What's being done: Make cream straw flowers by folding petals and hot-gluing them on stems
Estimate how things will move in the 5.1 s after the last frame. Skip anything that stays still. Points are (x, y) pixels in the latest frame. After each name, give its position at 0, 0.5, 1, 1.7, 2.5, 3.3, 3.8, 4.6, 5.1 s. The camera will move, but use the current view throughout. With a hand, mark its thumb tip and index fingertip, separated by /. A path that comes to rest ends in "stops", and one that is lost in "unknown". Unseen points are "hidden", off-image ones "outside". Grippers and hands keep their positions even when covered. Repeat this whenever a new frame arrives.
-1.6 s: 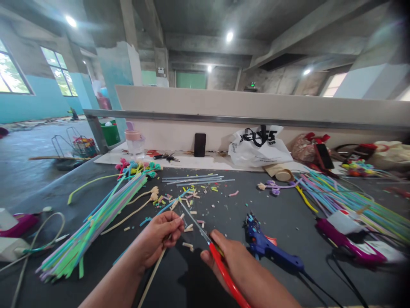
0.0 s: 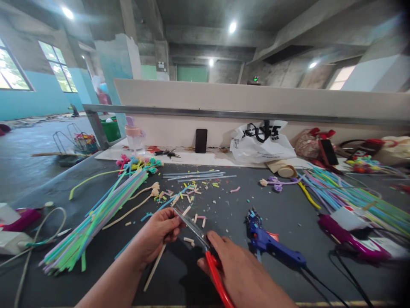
cream pipe cleaner: (163, 249) (163, 249) (163, 249) (166, 245) (167, 242) (168, 242) (168, 242) (169, 239) (172, 235)
right hand: (205, 260)/(207, 250) (203, 261)/(209, 256) stops

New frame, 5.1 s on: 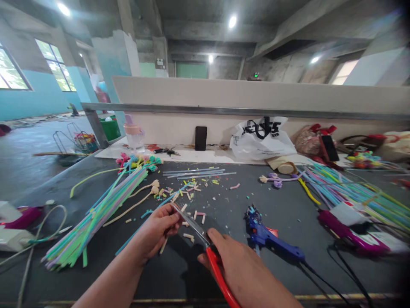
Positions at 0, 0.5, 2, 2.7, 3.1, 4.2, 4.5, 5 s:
cream pipe cleaner: (171, 231) (171, 230) (173, 229) (174, 226) (176, 222) (179, 219) (177, 215) (180, 211)

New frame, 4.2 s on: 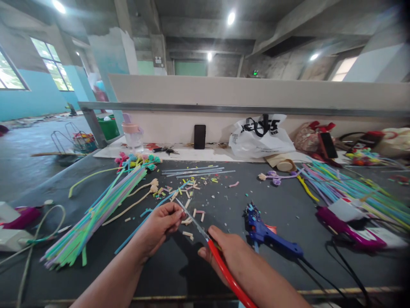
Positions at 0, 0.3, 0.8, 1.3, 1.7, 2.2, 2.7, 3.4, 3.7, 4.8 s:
cream pipe cleaner: (177, 217) (175, 214) (179, 209) (180, 209) (181, 209) (183, 208) (182, 210) (184, 210) (184, 213) (185, 206)

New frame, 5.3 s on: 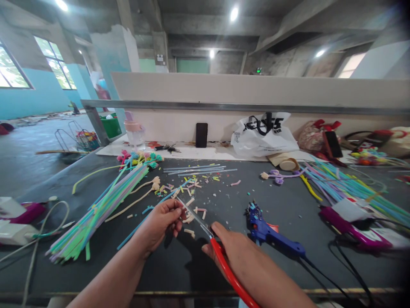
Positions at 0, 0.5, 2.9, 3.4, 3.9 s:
red-handled scissors: (211, 236) (211, 237) (256, 196) stops
bundle of pastel pipe cleaners: (105, 210) (105, 210) (89, 201) (102, 193) (81, 200)
left hand: (187, 210)/(184, 213) (187, 208)/(185, 213) (60, 229)/(73, 231) (72, 235)/(80, 222) (63, 224)/(70, 230)

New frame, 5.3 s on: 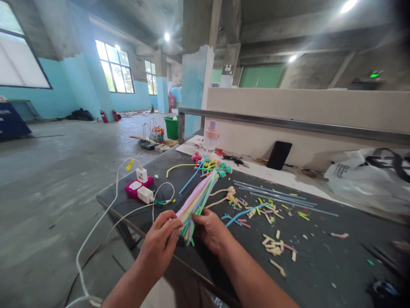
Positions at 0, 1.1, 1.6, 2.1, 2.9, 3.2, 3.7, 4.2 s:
cream pipe cleaner: hidden (187, 215) (182, 218) (176, 222) (360, 277) (358, 271) (344, 262) (333, 262)
left hand: (177, 230)/(184, 225) (174, 236)/(183, 236) unknown
right hand: (189, 214)/(191, 209) (190, 217)/(190, 209) (190, 205)/(186, 204) (191, 208)/(187, 210) (316, 229)/(303, 234) (312, 239)/(305, 244) (315, 234)/(304, 236) (307, 234)/(308, 249)

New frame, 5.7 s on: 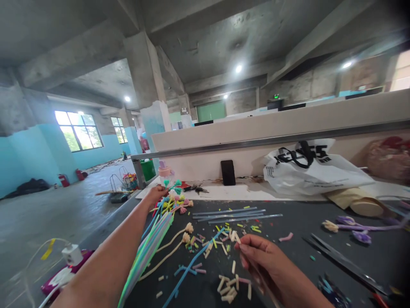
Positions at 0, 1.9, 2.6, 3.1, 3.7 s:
cream pipe cleaner: (258, 274) (258, 280) (263, 288) (264, 304) (255, 305)
left hand: (169, 187)/(170, 185) (189, 194)/(190, 194) (230, 249)/(231, 261) (227, 256)/(229, 265) (229, 249)/(233, 263)
right hand: (237, 244)/(239, 250) (233, 248)/(238, 257) (231, 253)/(241, 265) (226, 257)/(235, 270) (225, 262)/(233, 277)

